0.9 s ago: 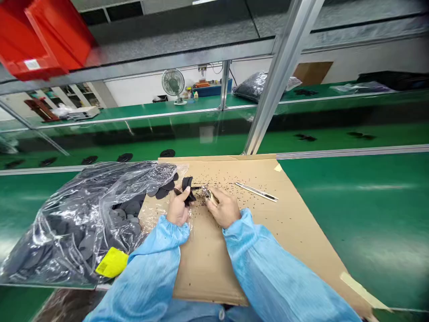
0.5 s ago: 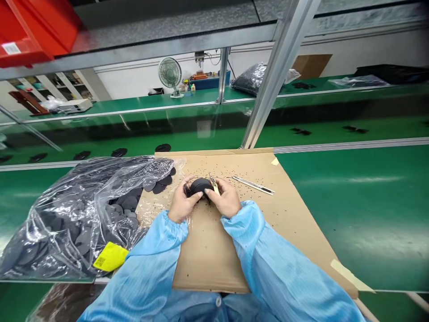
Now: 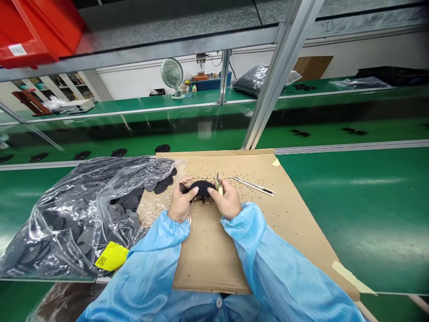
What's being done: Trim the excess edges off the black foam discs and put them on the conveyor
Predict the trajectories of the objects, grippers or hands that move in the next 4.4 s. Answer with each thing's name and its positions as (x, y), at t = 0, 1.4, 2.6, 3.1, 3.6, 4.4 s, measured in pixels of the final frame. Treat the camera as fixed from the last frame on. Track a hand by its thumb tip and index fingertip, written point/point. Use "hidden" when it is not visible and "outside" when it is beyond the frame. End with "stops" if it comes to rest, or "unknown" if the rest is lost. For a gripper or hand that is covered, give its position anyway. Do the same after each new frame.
small metal cutting nippers: (219, 185) (201, 195) (207, 194) (219, 187) (224, 185) (228, 183)
stack of black foam discs: (200, 189) (186, 193) (185, 192) (179, 191) (200, 187) (204, 183)
left hand: (198, 188)/(191, 179) (187, 182)/(192, 186) (186, 182)/(190, 184) (183, 179)/(188, 183) (172, 174)/(191, 181) (196, 185)/(192, 184)
right hand: (209, 188)/(211, 185) (207, 198)/(200, 188) (208, 197)/(202, 193) (209, 188)/(209, 186) (212, 186)/(211, 184) (215, 183)/(216, 181)

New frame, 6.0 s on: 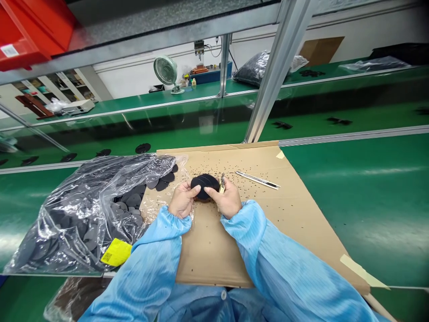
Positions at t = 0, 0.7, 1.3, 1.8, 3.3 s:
left hand: (201, 186)/(199, 183) (203, 187)/(192, 175) (202, 190)/(195, 177) (202, 186)/(199, 181) (203, 187)/(201, 180)

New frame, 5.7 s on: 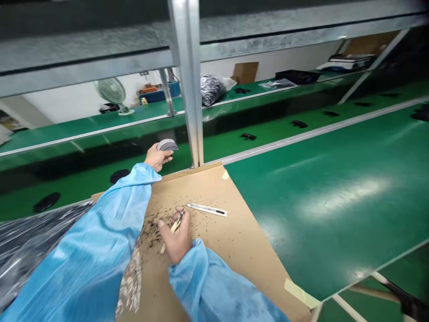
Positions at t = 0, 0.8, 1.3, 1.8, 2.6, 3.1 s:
small metal cutting nippers: (176, 224) (142, 242) (140, 240) (144, 241) (141, 250) (139, 255)
stack of black foam discs: (167, 146) (91, 260) (96, 259) (93, 261) (99, 271) (97, 277)
left hand: (173, 151)/(166, 143) (115, 237)/(116, 236) (120, 236)/(122, 236) (120, 237)/(119, 240) (120, 240)/(123, 229) (120, 244)/(124, 231)
right hand: (162, 223)/(176, 211) (139, 250)/(138, 229) (141, 248)/(138, 232) (145, 246)/(140, 233) (139, 258)/(134, 241) (139, 262)/(133, 247)

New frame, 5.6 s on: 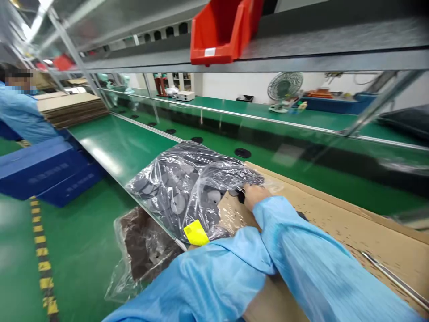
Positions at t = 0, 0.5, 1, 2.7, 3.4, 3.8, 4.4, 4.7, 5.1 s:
small metal cutting nippers: hidden hidden (347, 259) (322, 251) (346, 255) (347, 254) (353, 260) (344, 259) (340, 264)
stack of black foam discs: hidden (299, 217) (295, 224) hidden (309, 235) (308, 235) (313, 240) (307, 235) (309, 240)
single black foam disc: hidden hidden (304, 274) (308, 251) (314, 234) (312, 234) (318, 241) hidden hidden

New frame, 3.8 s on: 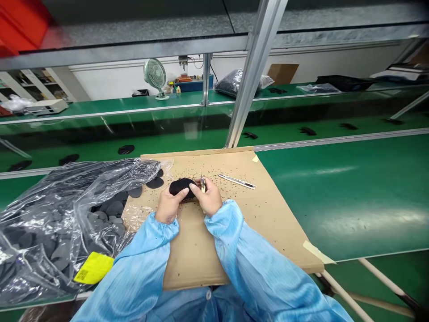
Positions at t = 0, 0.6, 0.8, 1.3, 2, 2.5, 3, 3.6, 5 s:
small metal cutting nippers: (202, 184) (204, 186) (199, 190) (196, 195) (197, 196) (190, 195) stops
stack of black foam discs: (182, 188) (182, 190) (181, 188) (183, 191) (176, 188) (171, 188) (175, 186) stops
left hand: (188, 189)/(186, 181) (190, 194)/(189, 187) (184, 187)/(184, 183) (182, 185)/(186, 186) (180, 189)/(172, 183) (170, 182)/(176, 174) (175, 186)/(176, 175) (179, 184)/(180, 176) (179, 182)/(182, 177)
right hand: (191, 186)/(194, 183) (188, 191)/(194, 186) (188, 191)/(187, 186) (188, 193)/(184, 190) (186, 194)/(186, 193) (183, 198)/(182, 200) stops

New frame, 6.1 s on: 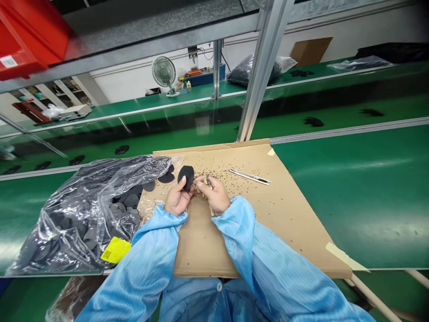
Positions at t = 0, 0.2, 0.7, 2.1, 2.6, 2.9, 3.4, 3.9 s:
small metal cutting nippers: (209, 182) (226, 175) (220, 177) hidden (208, 179) (197, 183) (198, 183) (205, 182)
stack of black foam discs: (186, 177) (184, 176) (174, 137) (175, 142) stops
stack of black foam discs: hidden hidden hidden (206, 140) (180, 181) (178, 179) stops
left hand: (186, 177)/(187, 177) (186, 177)/(183, 173) (180, 142)/(178, 132) (194, 140)/(197, 143) (187, 178)/(184, 179) (185, 178)/(182, 180) (186, 179)/(182, 179) (182, 175)/(179, 172)
right hand: (199, 182)/(197, 181) (214, 173)/(215, 173) (212, 175)/(213, 175) unknown

